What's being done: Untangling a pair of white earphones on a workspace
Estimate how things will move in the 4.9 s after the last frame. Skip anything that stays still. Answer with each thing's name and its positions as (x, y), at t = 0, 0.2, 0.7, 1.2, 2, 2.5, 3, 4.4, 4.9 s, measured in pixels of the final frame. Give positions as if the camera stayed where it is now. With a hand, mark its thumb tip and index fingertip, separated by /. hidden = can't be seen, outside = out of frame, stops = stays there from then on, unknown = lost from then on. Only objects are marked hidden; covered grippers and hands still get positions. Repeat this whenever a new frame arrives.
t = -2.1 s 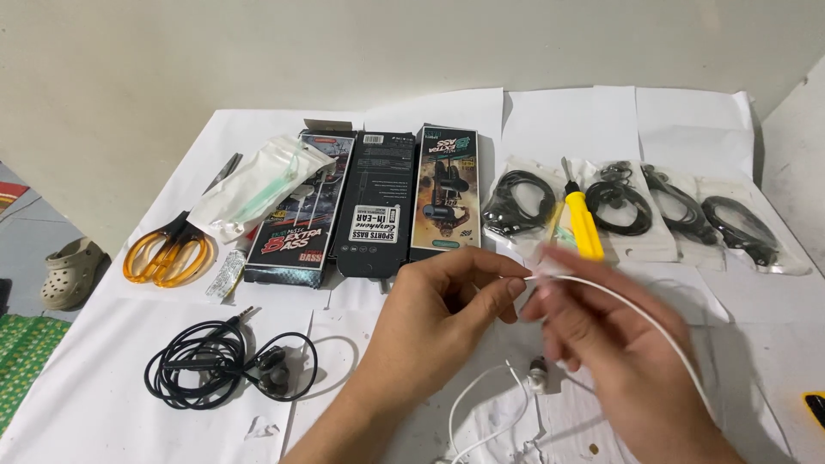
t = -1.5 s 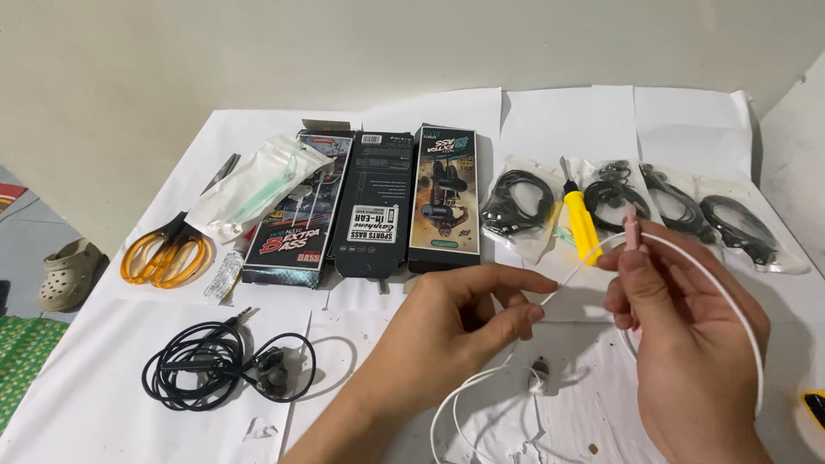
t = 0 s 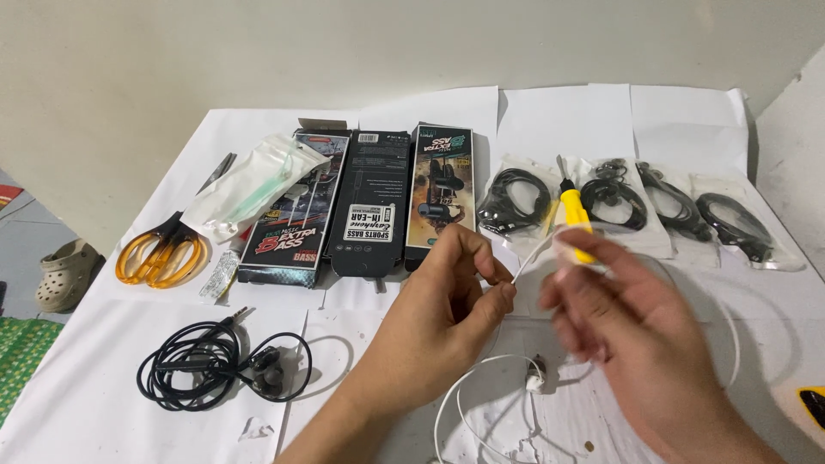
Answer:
white wired earphones: (526, 264) (532, 269) (542, 298) (528, 260) (519, 241) (506, 321) (535, 279) (516, 264) (543, 287)
small pink cleaning brush: (567, 273) (532, 313) (630, 266) (585, 297) (608, 295) (547, 304) (537, 307) (662, 275) (535, 312)
left hand: (508, 298)/(492, 278) (511, 303)/(495, 281) (526, 331)/(509, 290) (499, 281)/(508, 268) (464, 255)/(478, 244) (498, 284)/(522, 264) (513, 305)/(530, 273) (505, 291)/(501, 258) (515, 304)/(504, 253)
right hand: (579, 284)/(556, 237) (534, 317)/(508, 274) (634, 255)/(606, 228) (601, 279)/(574, 228) (621, 307)/(618, 278) (550, 322)/(532, 274) (545, 319)/(523, 283) (677, 252)/(652, 223) (542, 322)/(514, 291)

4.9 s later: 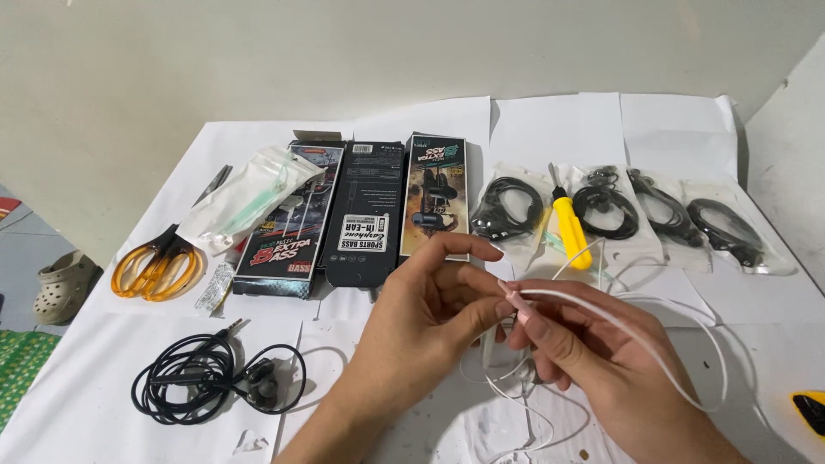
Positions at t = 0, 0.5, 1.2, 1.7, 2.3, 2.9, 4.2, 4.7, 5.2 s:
white wired earphones: (535, 291) (546, 286) (569, 252) (520, 263) (546, 281) (557, 297) (529, 293) (530, 293) (522, 283)
small pink cleaning brush: (528, 316) (611, 264) (636, 275) (564, 314) (574, 314) (541, 320) (559, 309) (556, 314) (546, 309)
left hand: (508, 309)/(496, 259) (515, 328)/(523, 292) (518, 327)/(528, 299) (501, 305)/(512, 286) (514, 317)/(522, 310) (461, 268)/(511, 291) (510, 318)/(511, 321) (518, 311)/(521, 324) (511, 303)/(508, 316)
right hand: (535, 326)/(508, 296) (609, 272)/(592, 245) (645, 264)/(629, 229) (562, 298)/(554, 241) (582, 296)/(541, 278) (548, 326)/(515, 311) (560, 305)/(528, 283) (555, 310)/(522, 288) (549, 315)/(519, 295)

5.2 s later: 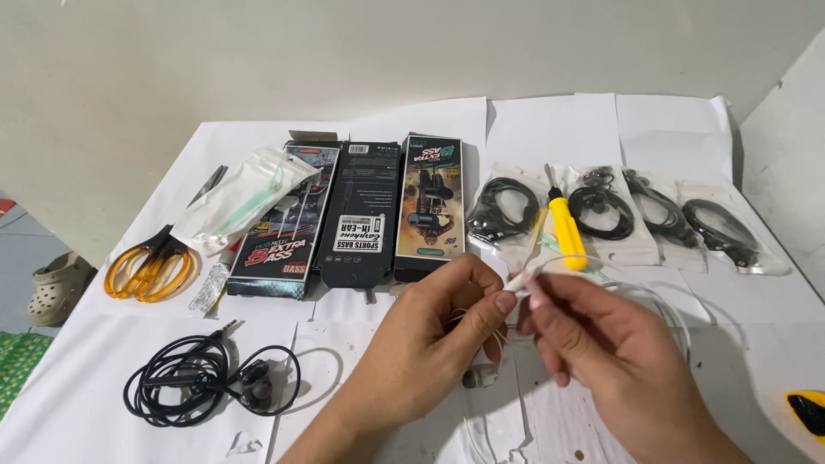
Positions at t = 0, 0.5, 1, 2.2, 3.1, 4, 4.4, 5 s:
white wired earphones: (518, 284) (525, 285) (525, 295) (528, 286) (594, 279) (611, 287) (608, 300) (615, 293)
small pink cleaning brush: (543, 309) (541, 315) (556, 319) (568, 310) (714, 280) (744, 310) (772, 304) (769, 307)
left hand: (508, 303)/(505, 316) (512, 308)/(507, 321) (504, 293)/(516, 324) (518, 317)/(512, 320) (494, 326)/(532, 301) (470, 288)/(486, 265) (493, 300)/(496, 285) (498, 306)/(500, 300)
right hand: (546, 315)/(516, 296) (546, 314)/(519, 291) (556, 310)/(527, 286) (563, 310)/(538, 285) (686, 271)/(667, 253) (791, 259)/(791, 248) outside/(810, 254) (818, 276)/(804, 261)

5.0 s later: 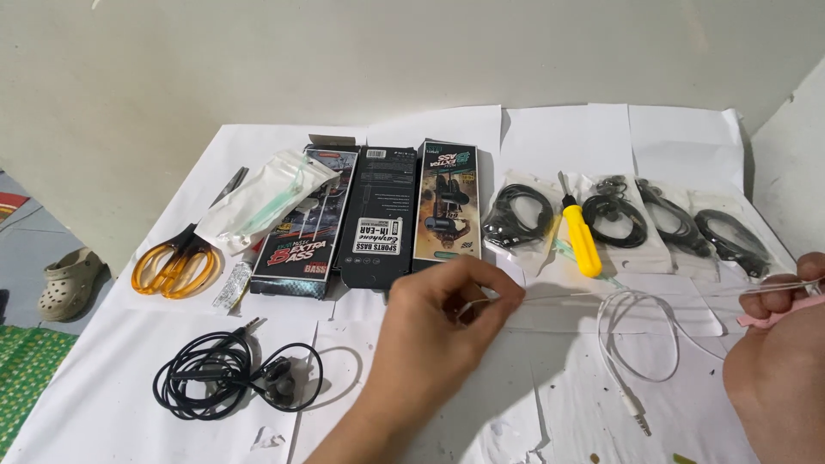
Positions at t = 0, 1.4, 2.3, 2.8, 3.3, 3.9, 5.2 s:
white wired earphones: (625, 299) (635, 305) (624, 306) (591, 296) (578, 281) (572, 292) (551, 268)
small pink cleaning brush: (780, 316) (776, 317) (636, 339) (543, 353) (567, 341) (573, 338) (565, 337)
left hand: (510, 309)/(512, 303) (521, 317)/(518, 312) (513, 326)/(515, 326) (508, 308)/(502, 301) (525, 323)/(523, 324) (529, 318)/(527, 319) (517, 305)/(522, 301)
right hand: outside/(816, 270) outside/(820, 283) outside/(822, 214) (538, 360)/(515, 348) (570, 315)/(536, 306) stops

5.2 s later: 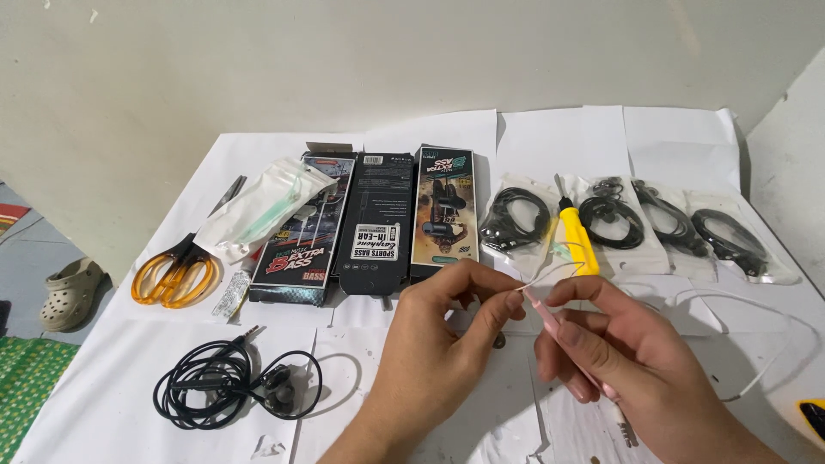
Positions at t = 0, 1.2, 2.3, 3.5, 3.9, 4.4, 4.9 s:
white wired earphones: (548, 268) (595, 273) (520, 234) (554, 263) (548, 263) stops
small pink cleaning brush: (565, 338) (684, 271) (598, 364) (564, 344) stops
left hand: (515, 306)/(520, 302) (529, 315)/(531, 316) (485, 276)/(487, 269) (524, 325)/(533, 310) (524, 314)/(523, 303) (528, 320)/(516, 285) (523, 319)/(512, 280)
right hand: (565, 318)/(539, 308) (691, 260)/(673, 233) (590, 330)/(537, 322) (562, 330)/(520, 299) (564, 330)/(528, 311) (561, 331)/(529, 308) (567, 330)/(536, 309)

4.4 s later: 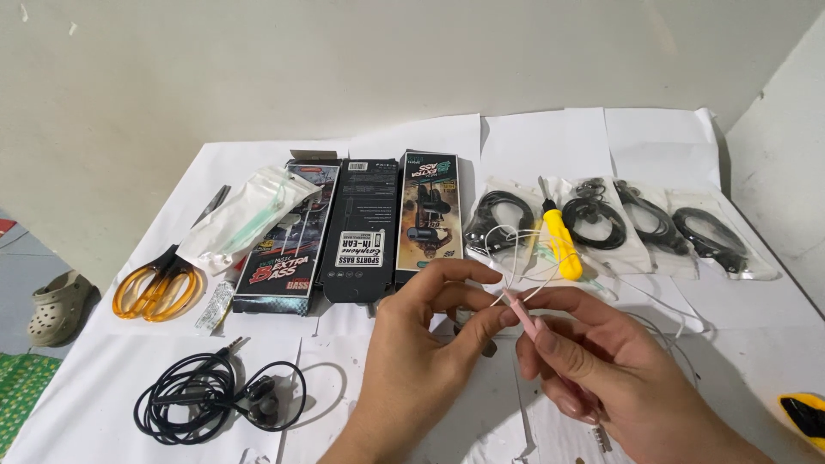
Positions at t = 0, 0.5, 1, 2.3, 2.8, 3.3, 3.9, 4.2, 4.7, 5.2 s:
white wired earphones: (528, 264) (525, 264) (522, 265) (519, 263) (516, 255) (539, 260) (531, 282) (524, 287) (511, 276) (527, 259)
small pink cleaning brush: (544, 343) (545, 343) (549, 323) (534, 332) (529, 323) (543, 316) (523, 304) (518, 321) (525, 320) (530, 313)
left hand: (510, 321)/(498, 287) (506, 320)/(495, 282) (508, 319)/(493, 283) (509, 323)/(496, 288) (506, 314)/(503, 289) (504, 313)/(505, 301) (505, 314)/(496, 279) (498, 307)/(481, 265) (507, 312)/(491, 275) (503, 307)/(492, 269)
right hand: (545, 331)/(514, 309) (551, 330)/(521, 309) (553, 320)/(524, 301) (538, 333)/(513, 313) (536, 327)/(508, 300) (550, 325)/(528, 291) (533, 329)/(511, 298) (532, 330)/(504, 297) (534, 335)/(516, 302) (539, 323)/(516, 296)

